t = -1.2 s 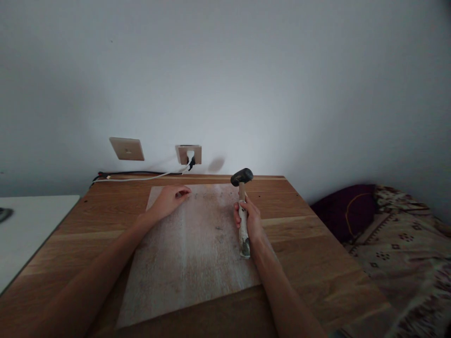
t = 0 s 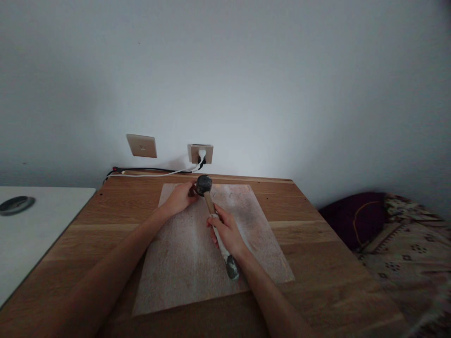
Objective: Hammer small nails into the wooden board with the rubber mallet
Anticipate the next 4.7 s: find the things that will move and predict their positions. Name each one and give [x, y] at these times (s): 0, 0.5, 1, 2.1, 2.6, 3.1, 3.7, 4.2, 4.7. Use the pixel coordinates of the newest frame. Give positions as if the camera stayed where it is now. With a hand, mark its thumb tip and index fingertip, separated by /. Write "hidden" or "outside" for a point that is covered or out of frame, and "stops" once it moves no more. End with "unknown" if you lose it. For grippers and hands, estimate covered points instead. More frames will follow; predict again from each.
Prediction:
black rubber mallet with white-wrapped handle: [215, 223] [216, 222] [246, 212] [243, 213] [242, 213] [241, 214] [219, 217] [207, 221] [233, 212]
left hand: [196, 198]/[202, 185] [195, 197]/[201, 185] [223, 227]/[229, 225] [224, 227]/[229, 229] [189, 195]/[190, 199] [191, 195]/[193, 198] [193, 195]/[196, 190] [192, 196]/[193, 187] [192, 192]/[197, 188]
right hand: [208, 220]/[206, 217] [209, 220]/[206, 216] [242, 203]/[240, 204] [238, 205]/[237, 208] [237, 205]/[236, 208] [237, 205]/[235, 208] [213, 210]/[211, 211] [201, 218]/[200, 216] [226, 206]/[225, 203]

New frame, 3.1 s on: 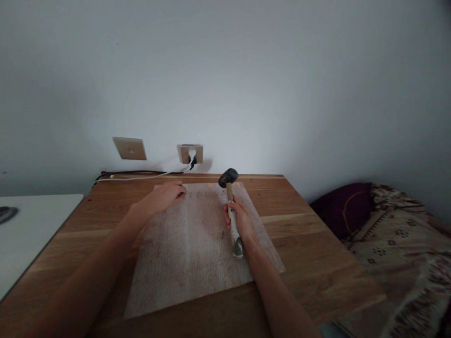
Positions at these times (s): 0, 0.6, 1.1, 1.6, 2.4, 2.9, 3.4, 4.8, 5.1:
black rubber mallet with white-wrapped handle: [232, 211] [210, 216] [199, 221] [223, 209] [230, 210] [225, 212] [232, 210] [220, 216] [210, 219]
left hand: [183, 196]/[185, 199] [185, 196]/[188, 191] [184, 197]/[185, 188] [184, 192]/[188, 188] [210, 195]/[209, 202] [210, 194]/[209, 203] [213, 213]/[214, 214] [179, 193]/[179, 192] [178, 197]/[178, 197]
right hand: [228, 203]/[227, 206] [203, 210]/[202, 210] [192, 217]/[191, 215] [216, 204]/[215, 202] [222, 203]/[223, 194] [216, 206]/[216, 197] [223, 202]/[224, 193] [212, 208]/[212, 197] [198, 216]/[198, 205]

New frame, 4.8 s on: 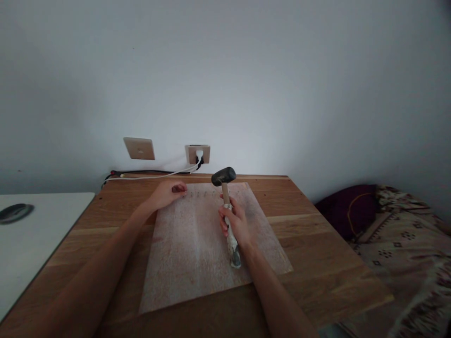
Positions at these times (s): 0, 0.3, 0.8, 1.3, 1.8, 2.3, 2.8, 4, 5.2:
black rubber mallet with white-wrapped handle: [228, 215] [218, 218] [201, 218] [201, 219] [235, 239] [219, 235] [231, 236] stops
thin square wooden board: [211, 238] [211, 238] [211, 238] [211, 238] [211, 238] [211, 238] [211, 238] [212, 235] [268, 229]
left hand: [187, 193]/[186, 192] [185, 196]/[185, 196] [183, 197]/[187, 189] [184, 197]/[187, 187] [170, 176]/[167, 182] [171, 180]/[167, 180] [173, 178]/[170, 183] [180, 205]/[179, 200] [237, 260]/[241, 247]
right hand: [220, 207]/[220, 196] [208, 215]/[206, 204] [189, 216]/[189, 212] [189, 217]/[190, 213] [230, 225]/[224, 224] [221, 246]/[218, 228] [237, 251]/[229, 238] [264, 248]/[261, 240] [315, 239]/[312, 234]

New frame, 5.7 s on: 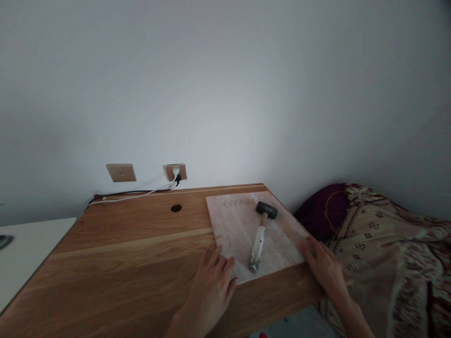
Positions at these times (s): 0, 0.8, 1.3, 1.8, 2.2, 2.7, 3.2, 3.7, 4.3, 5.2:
black rubber mallet with white-wrapped handle: [261, 231] [261, 231] [261, 231] [261, 231] [261, 231] [261, 231] [261, 231] [209, 242] [229, 238] [231, 239]
thin square wooden board: [254, 231] [210, 242] stops
left hand: [233, 277]/[236, 263] [161, 291]/[163, 277] [154, 291]/[158, 280] [158, 290]/[161, 280] [159, 288]/[163, 279] [159, 289]/[163, 280] [162, 288]/[167, 276] [161, 289]/[167, 273] [160, 286]/[165, 272] [179, 196]/[181, 200]
right hand: [305, 245]/[306, 238] [270, 262]/[271, 247] [272, 263]/[271, 247] [271, 262]/[271, 247] [271, 262]/[271, 247] [271, 262]/[271, 247] [267, 258]/[262, 247] [206, 250]/[203, 239] [226, 243]/[223, 234] [222, 186]/[221, 182]

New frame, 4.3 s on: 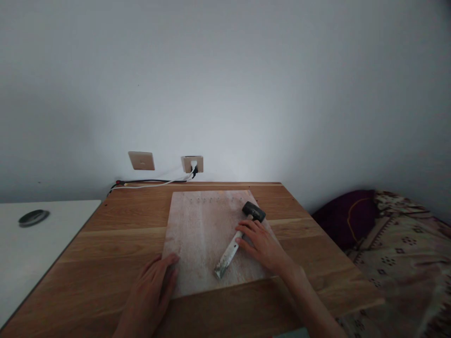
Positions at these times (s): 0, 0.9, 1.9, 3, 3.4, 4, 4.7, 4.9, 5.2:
left hand: [172, 272]/[177, 259] [192, 189]/[194, 192] [188, 201]/[193, 200] [189, 200]/[194, 202] [191, 192]/[195, 194] [193, 194]/[197, 197] [197, 200]/[199, 204] [197, 199]/[199, 202] [199, 193]/[200, 195]
right hand: [237, 239]/[234, 230] [235, 182]/[234, 177] [238, 197]/[237, 191] [239, 195]/[236, 189] [236, 194]/[235, 189] [234, 192]/[233, 188] [230, 198]/[233, 198] stops

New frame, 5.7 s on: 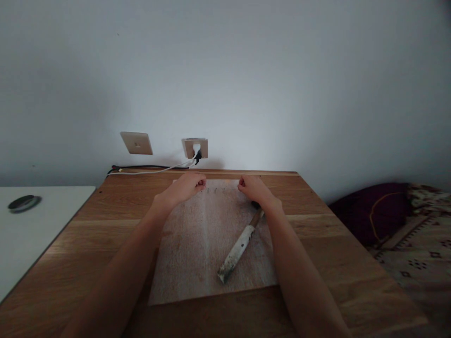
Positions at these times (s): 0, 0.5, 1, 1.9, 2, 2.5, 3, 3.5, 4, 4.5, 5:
left hand: [202, 187]/[203, 190] [202, 189]/[203, 193] [206, 172]/[203, 170] [204, 173]/[201, 177] [205, 173]/[202, 179] [209, 190]/[209, 189] [211, 192]/[208, 191] [210, 186]/[205, 190] [213, 175]/[213, 175] [198, 175]/[200, 169] [201, 170]/[202, 166]
right hand: [240, 185]/[239, 187] [237, 190]/[235, 191] [230, 181]/[229, 181] [231, 187]/[233, 188] [232, 188]/[232, 190] [227, 188]/[225, 190] [225, 188]/[223, 190] [224, 184]/[220, 186] [208, 180]/[207, 178] [217, 189]/[213, 190] [211, 174]/[205, 167]

